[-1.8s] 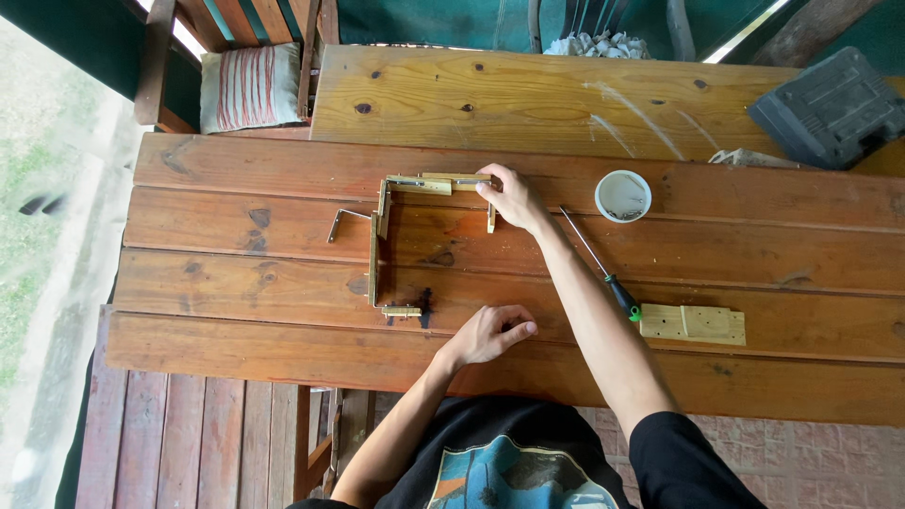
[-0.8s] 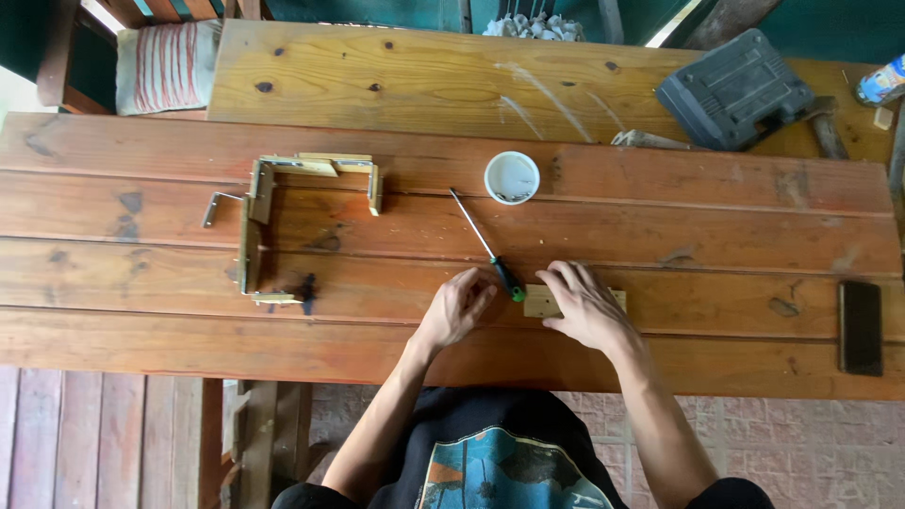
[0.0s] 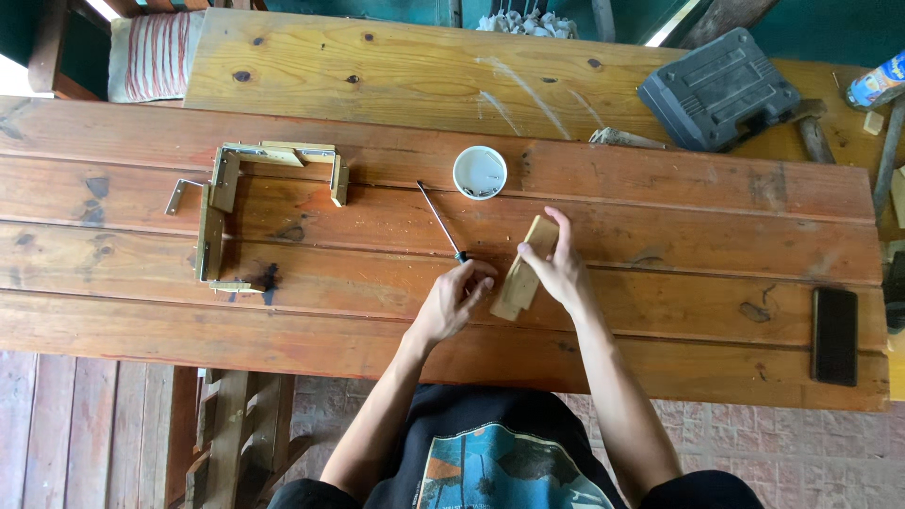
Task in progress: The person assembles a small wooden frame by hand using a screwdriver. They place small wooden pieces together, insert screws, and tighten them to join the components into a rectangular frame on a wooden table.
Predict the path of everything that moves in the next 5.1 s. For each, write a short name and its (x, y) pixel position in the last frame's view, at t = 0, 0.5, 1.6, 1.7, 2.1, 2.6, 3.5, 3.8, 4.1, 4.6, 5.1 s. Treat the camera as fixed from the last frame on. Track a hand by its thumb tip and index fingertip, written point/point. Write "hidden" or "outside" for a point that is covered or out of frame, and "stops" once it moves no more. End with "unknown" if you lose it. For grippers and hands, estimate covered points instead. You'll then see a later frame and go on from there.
long wooden plank with holes: (525, 266) (507, 242) (434, 238) (427, 258) (418, 292) stops
small square wooden piece: (520, 287) (490, 245) stops
metal L-bracket: (181, 182) (181, 182) (181, 182) (181, 182) (181, 182) (181, 182) (181, 182) (184, 174) (181, 168) (267, 245) (442, 283)
left hand: (490, 280)/(494, 273) (454, 249)/(459, 239) (383, 225)/(385, 230) (378, 244)/(375, 237) (419, 316)/(410, 270) (413, 319)/(410, 273) (174, 221)/(164, 210) (183, 203)/(172, 200) (165, 193)/(166, 194) (245, 237)/(251, 249) (412, 287)/(416, 268)
right hand: (517, 244)/(546, 207) (543, 242)/(546, 235) (480, 247)/(474, 223) (473, 265)/(467, 244) (451, 302)/(452, 276) (453, 318)/(448, 278) (222, 213)/(220, 200) (195, 198)/(195, 187) (194, 196)/(188, 161) (275, 254)/(267, 229) (443, 294)/(442, 277)

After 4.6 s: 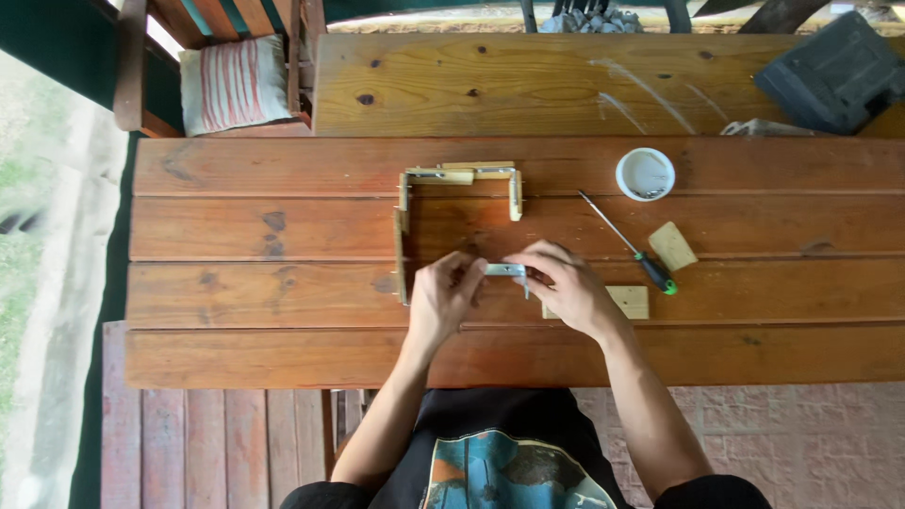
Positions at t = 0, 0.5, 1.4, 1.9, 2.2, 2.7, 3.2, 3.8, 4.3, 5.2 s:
metal L-bracket: (509, 270) (649, 291) (635, 291) stops
left hand: (482, 265)/(485, 275) (619, 297)/(620, 278) (609, 302)/(609, 287) (605, 303)/(606, 288) (607, 303)/(608, 288) (621, 245)/(626, 243) (623, 209)/(623, 208) (621, 208)/(623, 209) (624, 211)/(625, 212) (610, 222)/(614, 217)
right hand: (516, 278)/(508, 255) (644, 301)/(642, 284) (640, 298)/(639, 283) (636, 301)/(633, 288) (643, 305)/(638, 284) (671, 216)/(666, 209) (631, 205)/(631, 198) (631, 194)/(631, 193) (632, 194)/(637, 192) (625, 192)/(629, 191)

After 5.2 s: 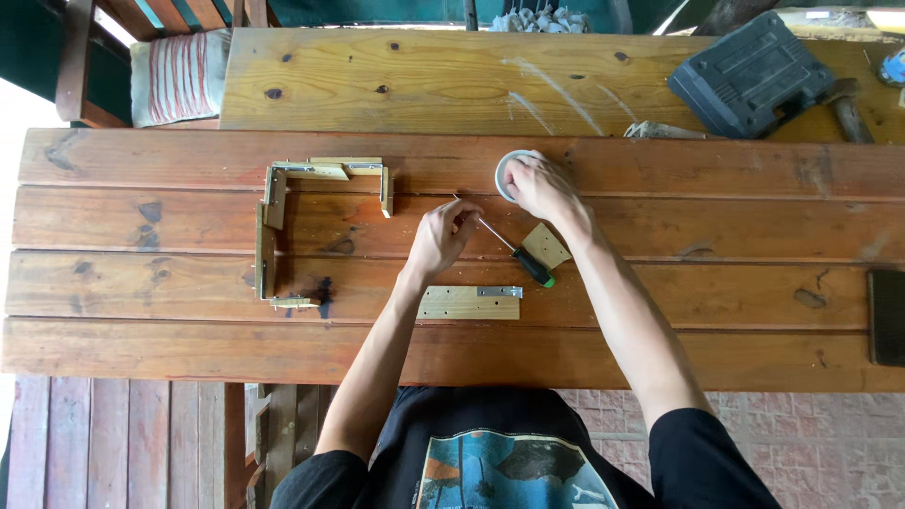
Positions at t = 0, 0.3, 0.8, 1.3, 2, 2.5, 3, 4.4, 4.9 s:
screwdriver with black and green handle: (509, 245) (509, 245) (509, 245) (512, 244) (571, 240) (554, 272) (540, 275) (530, 279) (528, 287)
small metal screw: hidden (485, 204) (489, 235) hidden hidden hidden hidden hidden hidden
left hand: (475, 215)/(480, 211) (485, 222)/(476, 205) (491, 242)/(484, 233) (500, 288)/(498, 279) (501, 293)/(502, 286) stops
right hand: (510, 186)/(513, 186) (491, 210)/(488, 200) (492, 239)/(490, 229) (534, 287)/(535, 258) (621, 253)/(602, 232) (593, 265)/(569, 259) (571, 273)/(547, 263) (577, 293)/(531, 269) (545, 296)/(523, 276)

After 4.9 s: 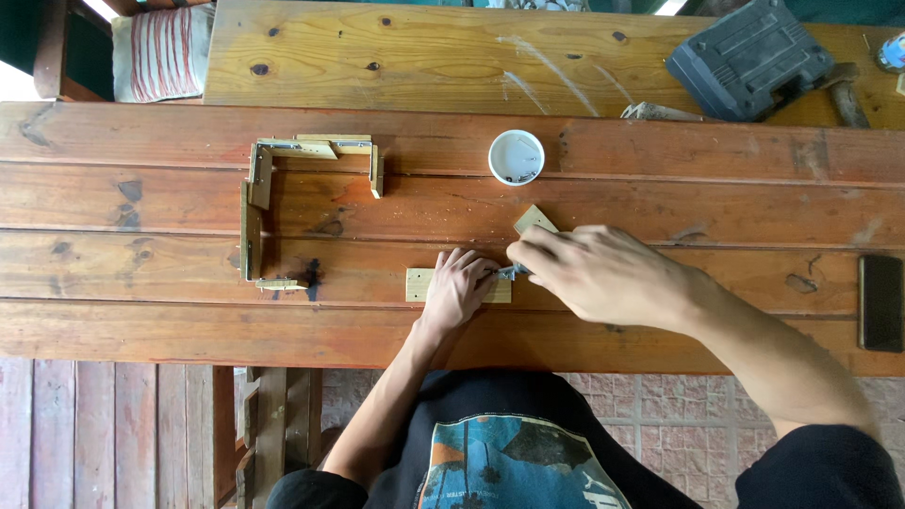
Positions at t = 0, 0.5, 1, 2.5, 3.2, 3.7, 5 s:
long wooden plank with holes: (458, 286) (458, 286) (458, 285) (459, 285) (459, 286) (459, 285) (458, 249)
metal L-bracket: (505, 274) (505, 275) (499, 276) (506, 274) (505, 274) (506, 274) (479, 217)
screwdriver with black and green handle: (519, 267) (528, 262) (522, 259) (523, 269) (517, 274) (506, 272) (537, 246)
left hand: (496, 280)/(493, 271) (496, 280)/(493, 271) (494, 280)/(493, 272) (498, 281)/(497, 271) (497, 282)/(497, 269) (496, 280)/(497, 269) (467, 238)/(458, 230)
right hand: (535, 277)/(514, 256) (542, 262)/(537, 229) (506, 279)/(535, 245) (529, 280)/(536, 253) (527, 281)/(517, 253) (523, 277)/(509, 254) (565, 271)/(559, 246)

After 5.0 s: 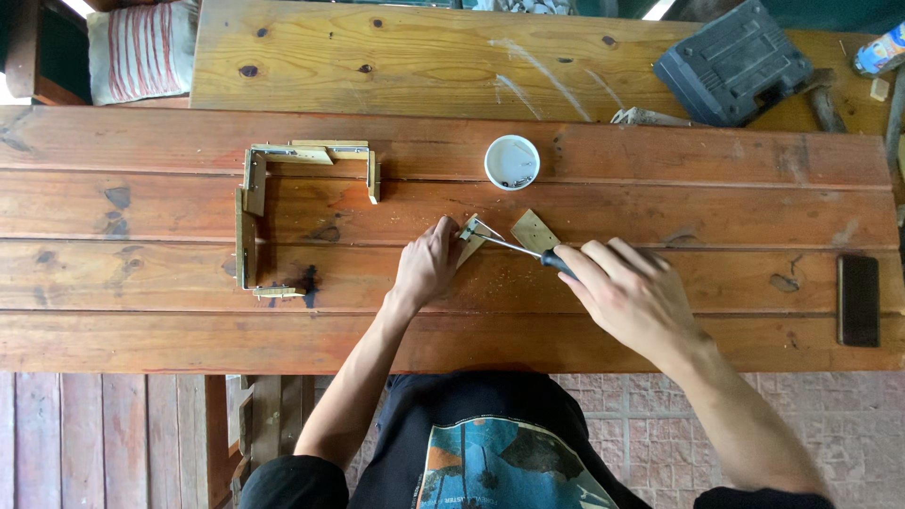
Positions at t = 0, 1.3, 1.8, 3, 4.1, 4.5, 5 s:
metal L-bracket: (477, 222) (465, 207) stops
screwdriver with black and green handle: (537, 254) (551, 250) (551, 255) (549, 248) (545, 254) (545, 238) (547, 245)
small metal screw: (472, 233) (462, 219) stops
left hand: (464, 243)/(455, 236) (458, 239)/(465, 247) (461, 238)/(454, 258) (462, 240)/(460, 243) (460, 225)/(456, 252) (456, 224)/(454, 254) (457, 238)/(457, 238)
right hand: (566, 278)/(559, 255) (584, 275)/(577, 253) (575, 278)/(574, 257) (565, 260)/(566, 249) (561, 251)/(563, 273) (567, 254)/(566, 242) (565, 240)/(567, 265)

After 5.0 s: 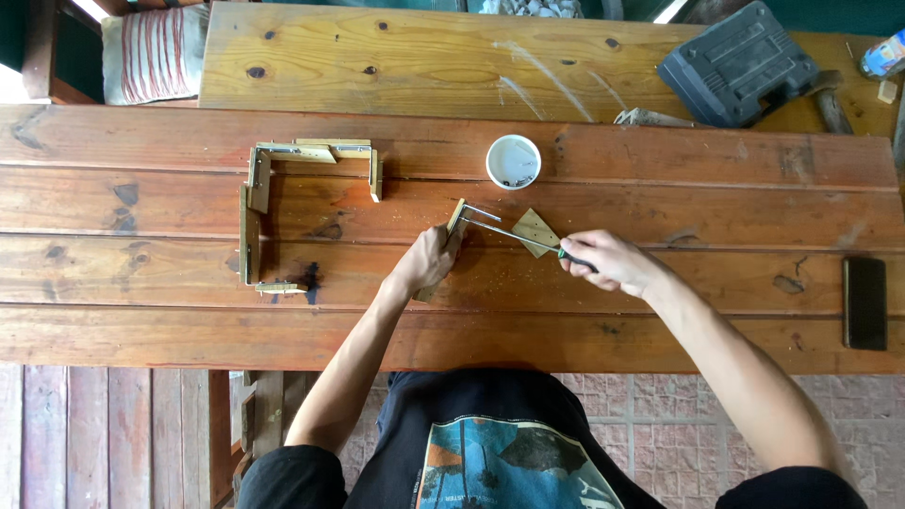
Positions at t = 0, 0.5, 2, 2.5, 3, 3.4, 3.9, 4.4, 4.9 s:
long wooden plank with holes: (444, 250) (441, 254) (439, 253) (440, 254) (441, 255) (442, 253) (437, 259) (462, 272) (470, 270)
metal L-bracket: (470, 208) (467, 209) (467, 209) (469, 210) (471, 211) (472, 210) (448, 209) (473, 227) (483, 224)
screwdriver with black and green handle: (546, 247) (543, 237) (542, 239) (546, 239) (547, 239) (543, 249) (571, 232) (578, 221) (559, 216)
left hand: (457, 239)/(457, 240) (456, 222)/(452, 254) (456, 236)/(452, 240) (454, 233)/(450, 242) (456, 247)/(453, 245) (454, 234)/(449, 238) (448, 233)/(454, 234) (471, 249)/(485, 248) (479, 248)/(492, 248)
right hand: (563, 242)/(565, 267) (567, 252)/(560, 232) (578, 252)/(565, 242) (583, 255)/(569, 243) (566, 252)/(564, 242) (562, 258)/(562, 263) (590, 248)/(591, 237) (594, 237)/(601, 224) (547, 188)/(545, 180)

